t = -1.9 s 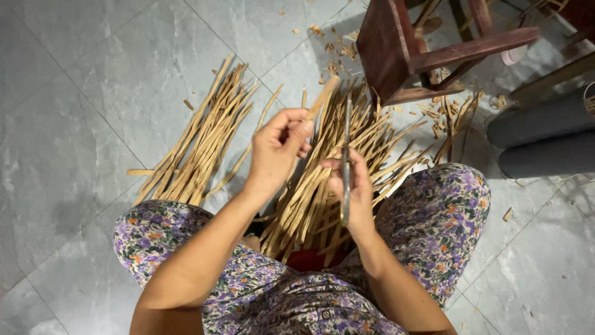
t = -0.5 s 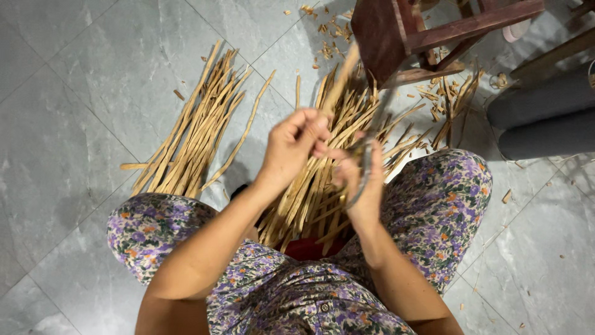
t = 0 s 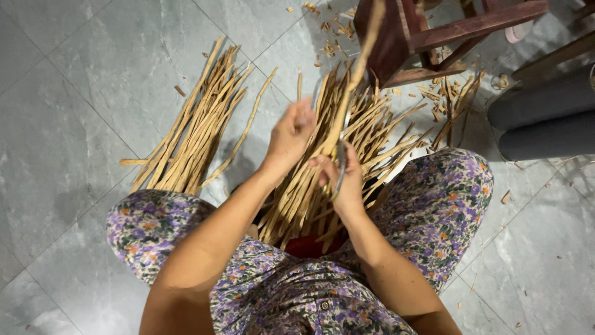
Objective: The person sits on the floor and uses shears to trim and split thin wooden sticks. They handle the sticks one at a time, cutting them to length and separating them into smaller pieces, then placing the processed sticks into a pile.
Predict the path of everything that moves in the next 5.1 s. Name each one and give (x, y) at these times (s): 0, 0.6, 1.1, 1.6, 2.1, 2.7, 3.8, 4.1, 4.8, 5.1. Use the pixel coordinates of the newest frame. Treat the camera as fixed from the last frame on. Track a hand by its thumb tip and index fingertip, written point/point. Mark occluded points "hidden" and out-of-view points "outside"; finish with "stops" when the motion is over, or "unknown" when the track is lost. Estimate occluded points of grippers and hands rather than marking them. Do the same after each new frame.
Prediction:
metal shears: (342, 154) (375, 146) (360, 152) (346, 159) (341, 150) (290, 188) (398, 140) (399, 139) (322, 174) (311, 173)
thin tan stick: (346, 102) (332, 154) hidden hidden hidden hidden hidden hidden hidden hidden
thin wavy tan stick: (244, 131) (244, 131) (244, 136) (259, 152) (314, 101) (294, 98) (424, 150) (425, 153) (393, 107) (321, 102)
left hand: (312, 123)/(308, 103) (321, 182)/(318, 181) (255, 146)/(244, 141) (246, 168)/(238, 161) (311, 113)/(311, 107) (286, 57)/(297, 59) (344, 151)/(345, 151) (348, 154)/(349, 152) (329, 111)/(341, 113) (305, 84)/(309, 65)
right hand: (319, 154)/(325, 143) (354, 146)/(370, 139) (342, 156)/(353, 144) (330, 165)/(341, 153) (323, 154)/(337, 144) (274, 185)/(278, 174) (380, 160)/(391, 129) (379, 158)/(388, 131) (295, 181)/(313, 151) (289, 176)/(298, 152)

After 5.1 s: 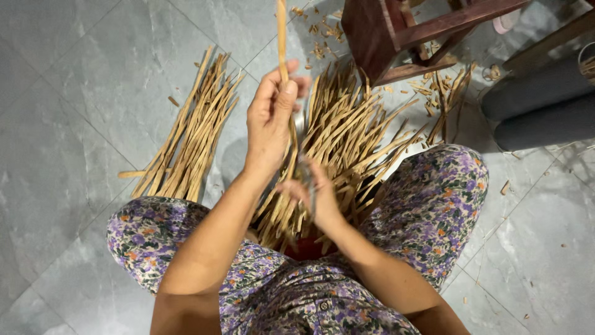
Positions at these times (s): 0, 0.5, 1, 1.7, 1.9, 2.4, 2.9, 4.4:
metal shears: (306, 175) (352, 145) (357, 142) (346, 154) (342, 158) (335, 160) (329, 157) (347, 136)
thin wavy tan stick: (288, 102) (355, 129) (346, 114) hidden hidden hidden hidden hidden
bundle of thin tan sticks: (191, 132) (191, 132) (191, 132) (191, 132) (186, 139) (196, 147) (197, 146) (197, 138)
left hand: (292, 87)/(295, 68) (324, 195)/(327, 190) (313, 164)/(314, 159) (220, 149)/(194, 137) (216, 174)/(173, 155) (230, 181)/(194, 170) (195, 156)/(190, 161) (302, 131)/(304, 118)
right hand: (284, 179)/(292, 155) (336, 145)/(347, 135) (341, 143)/(356, 135) (328, 159)/(339, 148) (328, 165)/(336, 153) (321, 170)/(329, 157) (315, 163)/(322, 151) (331, 156)/(342, 129)

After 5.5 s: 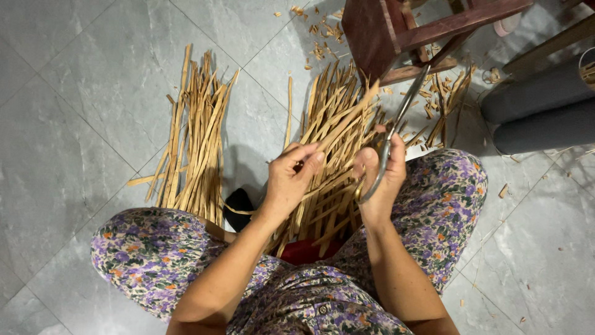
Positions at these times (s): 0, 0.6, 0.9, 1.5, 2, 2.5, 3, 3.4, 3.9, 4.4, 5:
metal shears: (392, 132) (388, 131) (382, 133) (361, 143) (346, 141) (314, 157) (282, 187) (292, 182) (351, 143) (363, 140) (349, 145)
thin tan stick with bent tip: hidden hidden hidden hidden (245, 91) (311, 95) (229, 123) (233, 141) (286, 148) (303, 164) (306, 144)
left hand: (321, 157)/(321, 144) (326, 138)/(311, 123) (271, 138)/(256, 128) (218, 156)/(211, 161) (247, 101)/(245, 92) (316, 98)/(321, 88) (182, 21)/(206, 13) (229, 49)/(246, 36) (314, 116)/(327, 105) (341, 136)/(353, 135) (326, 112)/(337, 99)
right hand: (366, 146)/(377, 129) (367, 146)/(374, 128) (363, 149)/(369, 133) (344, 156)/(348, 142) (328, 153)/(336, 136) (295, 163)/(300, 148) (272, 203)/(273, 184) (282, 189)/(287, 167) (336, 168)/(345, 134) (349, 171)/(354, 134) (318, 168)/(331, 144)

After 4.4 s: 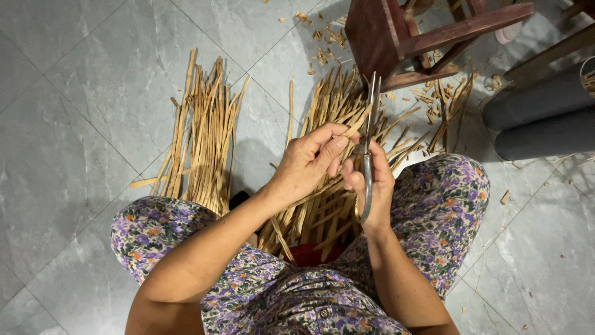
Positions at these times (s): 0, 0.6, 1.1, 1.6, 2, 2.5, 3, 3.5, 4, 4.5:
metal shears: (366, 144) (353, 149) (348, 149) (384, 147) (372, 151) (354, 157) (350, 152) (342, 149) (337, 148) (330, 151)
thin tan stick with bent tip: (307, 167) (310, 147) (351, 137) (333, 138) hidden hidden hidden hidden hidden hidden
long thin tan stick: hidden hidden hidden hidden hidden hidden hidden (211, 147) (216, 139) (242, 143)
left hand: (345, 140)/(356, 139) (330, 116)/(341, 104) (309, 126)/(308, 101) (325, 180)/(321, 179) (271, 140)/(263, 133) (228, 173)/(212, 166) (222, 153)/(214, 159) (211, 144)/(207, 149) (206, 123)/(210, 126) (229, 116)/(229, 113)
right hand: (352, 175)/(357, 139) (321, 171)/(334, 148) (321, 157)/(331, 143) (363, 147)/(378, 137) (353, 154)/(366, 142) (335, 162)/(346, 149) (332, 159)/(343, 145) (326, 155)/(337, 141) (321, 155)/(330, 140) (315, 157)/(322, 143)

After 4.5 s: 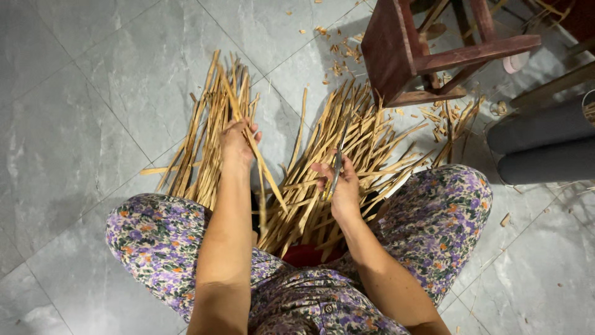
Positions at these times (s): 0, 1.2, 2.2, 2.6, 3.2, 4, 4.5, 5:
metal shears: (338, 158) (302, 188) (360, 152) (386, 148) (398, 146) (383, 150) (350, 165) (390, 156)
long thin tan stick: (253, 144) (266, 123) (316, 140) (322, 143) (325, 169) (318, 136) (356, 131) (341, 138)
left hand: (244, 117)/(244, 114) (269, 83)/(278, 73) (324, 141)/(325, 144) (330, 149)/(331, 151) (336, 171)/(339, 165) (327, 141)/(332, 126) (329, 130)/(320, 108) (323, 176)/(326, 169)
right hand: (324, 163)/(331, 151) (290, 186)/(296, 173) (345, 169)/(352, 146) (367, 160)/(373, 144) (382, 158)/(387, 140) (360, 161)/(372, 143) (325, 168)/(335, 153) (374, 156)/(384, 148)

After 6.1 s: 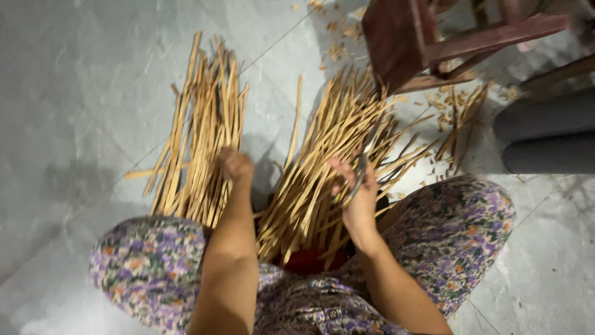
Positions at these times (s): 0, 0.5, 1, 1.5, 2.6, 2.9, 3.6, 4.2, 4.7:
metal shears: (363, 160) (353, 161) (334, 153) (288, 196) (407, 146) (407, 146) (424, 148) (400, 152) (381, 155)
long thin tan stick: hidden (222, 154) (288, 81) (256, 70) (338, 159) (337, 162) (325, 144) hidden hidden
thin tan stick: hidden hidden hidden hidden (248, 130) (248, 130) (248, 130) (248, 130) (250, 147)
left hand: (248, 144)/(232, 140) (231, 157)/(220, 150) (297, 107)/(308, 105) (260, 56)/(271, 41) (336, 165)/(345, 162) (337, 167)/(346, 166) (336, 140)/(321, 119) (268, 145)/(261, 143) (238, 168)/(228, 165)
right hand: (346, 164)/(356, 150) (336, 165)/(342, 153) (315, 160)/(328, 145) (277, 199)/(284, 178) (386, 166)/(401, 137) (387, 162)/(402, 137) (413, 156)/(415, 137) (390, 164)/(388, 147) (369, 166)/(368, 151)

